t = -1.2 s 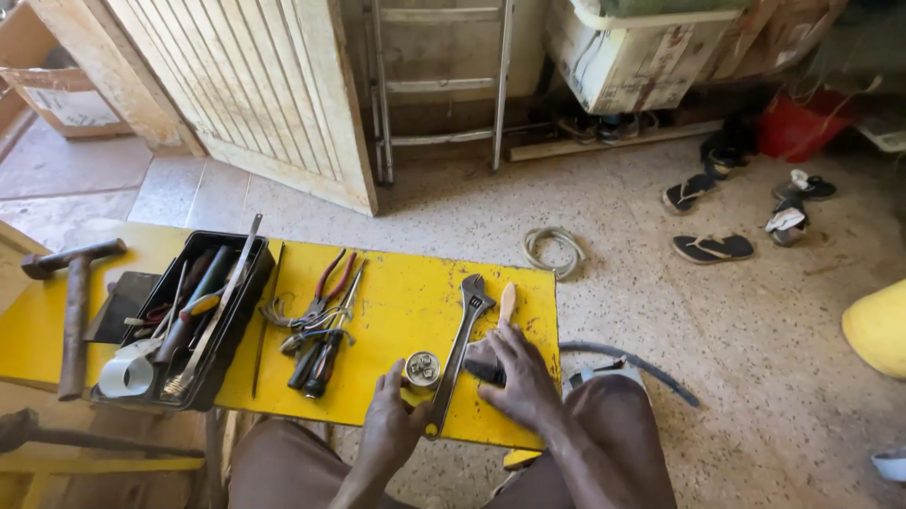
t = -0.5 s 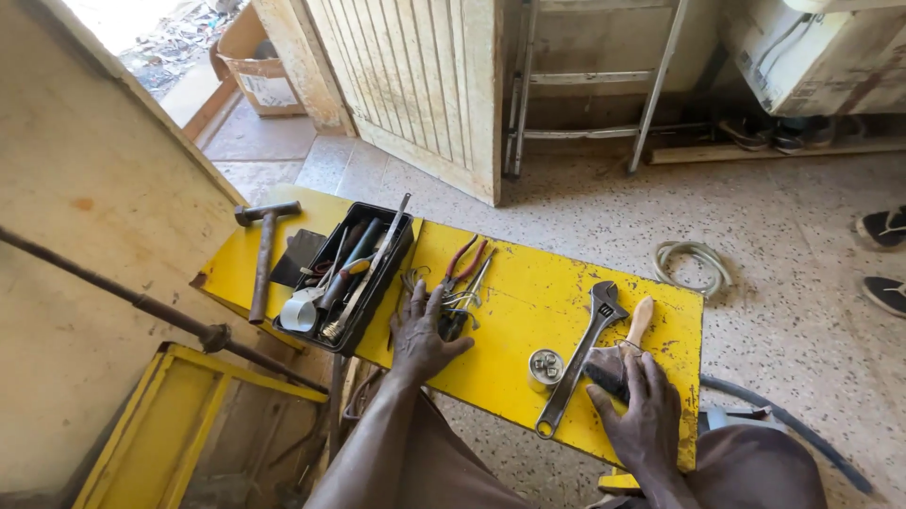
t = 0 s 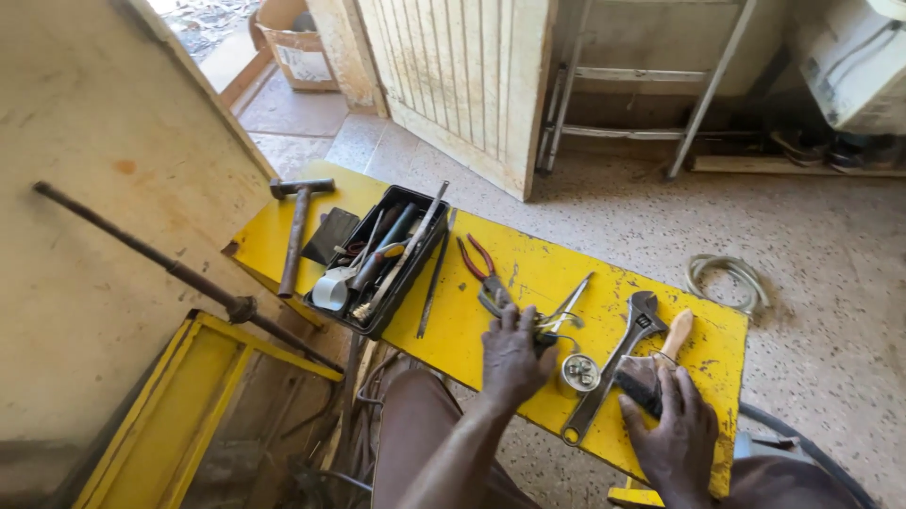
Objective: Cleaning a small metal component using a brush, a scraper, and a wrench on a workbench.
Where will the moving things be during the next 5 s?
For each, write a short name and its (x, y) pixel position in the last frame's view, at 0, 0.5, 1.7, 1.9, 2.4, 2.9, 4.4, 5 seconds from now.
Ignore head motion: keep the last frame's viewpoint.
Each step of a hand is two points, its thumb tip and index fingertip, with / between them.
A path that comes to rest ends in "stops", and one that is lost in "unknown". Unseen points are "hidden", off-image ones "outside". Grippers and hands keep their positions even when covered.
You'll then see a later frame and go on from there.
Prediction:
red-handled pliers: (488, 280) (510, 262) (510, 262) (510, 262) (510, 262) (547, 262) (556, 279) (556, 279)
black-handled screwdriver: (542, 336) (531, 362) stops
screwdriver with dark brown handle: (546, 342) (545, 373) stops
left hand: (554, 347)/(537, 311) (479, 290)/(467, 263) (461, 319)/(453, 289) (466, 306)/(450, 275) (459, 306)/(450, 283) (501, 279)/(506, 284) (466, 302)/(472, 271) (474, 302)/(483, 304)

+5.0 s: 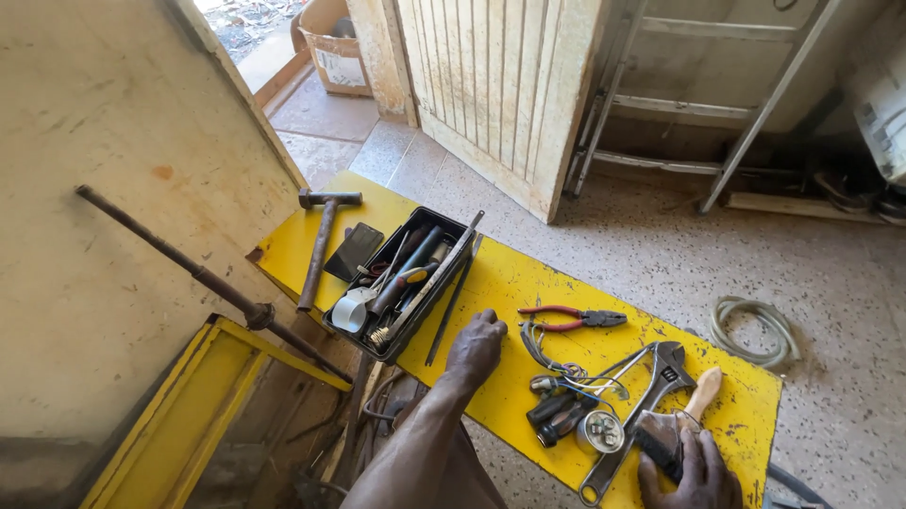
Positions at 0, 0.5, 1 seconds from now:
left hand: (494, 331)/(502, 334) (428, 269)/(441, 253) (360, 314)/(308, 310)

